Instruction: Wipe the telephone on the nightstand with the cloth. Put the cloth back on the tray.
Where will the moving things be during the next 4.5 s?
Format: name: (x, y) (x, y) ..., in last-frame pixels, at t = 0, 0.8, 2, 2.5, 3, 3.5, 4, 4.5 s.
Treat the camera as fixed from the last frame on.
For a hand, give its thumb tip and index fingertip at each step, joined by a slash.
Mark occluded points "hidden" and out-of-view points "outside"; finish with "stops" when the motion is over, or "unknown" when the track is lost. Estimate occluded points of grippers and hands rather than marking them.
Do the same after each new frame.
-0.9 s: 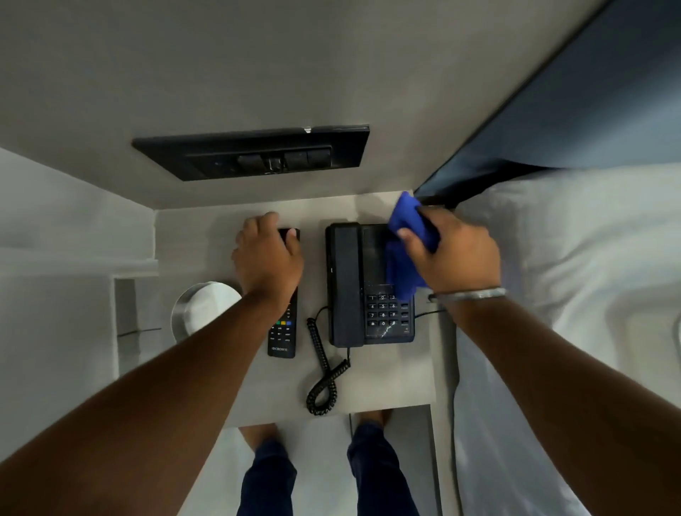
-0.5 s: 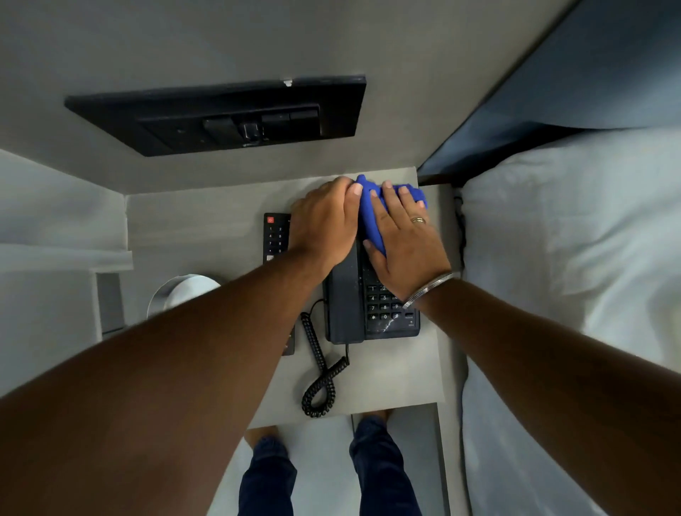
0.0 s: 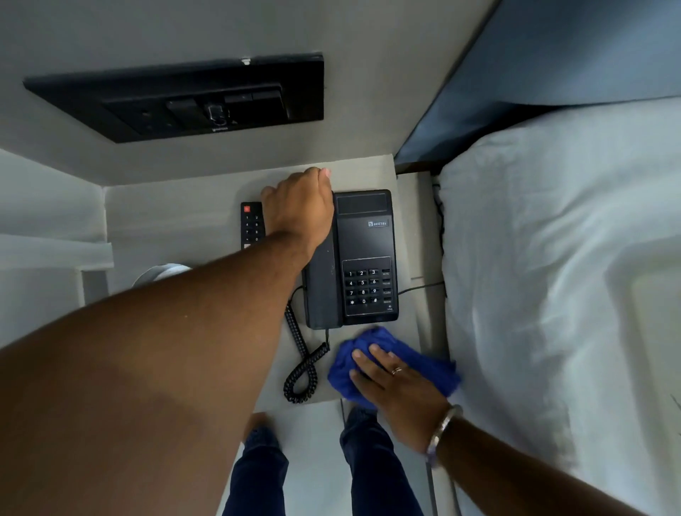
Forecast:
blue cloth: (385, 366) (345, 306) (383, 350) (401, 333) (362, 199) (379, 317) (350, 292) (468, 403)
left hand: (320, 168)/(321, 186) (329, 200)/(334, 191) (341, 314)/(308, 206) (340, 313)/(308, 207) (341, 314)/(308, 205) (340, 315)/(308, 205) (332, 306)/(306, 204) (446, 348)/(436, 272)
right hand: (379, 399)/(348, 362) (345, 356)/(317, 337) (388, 366)/(382, 327) (406, 349)/(428, 308) (368, 215)/(362, 176) (379, 331)/(371, 299) (357, 280)/(352, 285) (474, 375)/(459, 367)

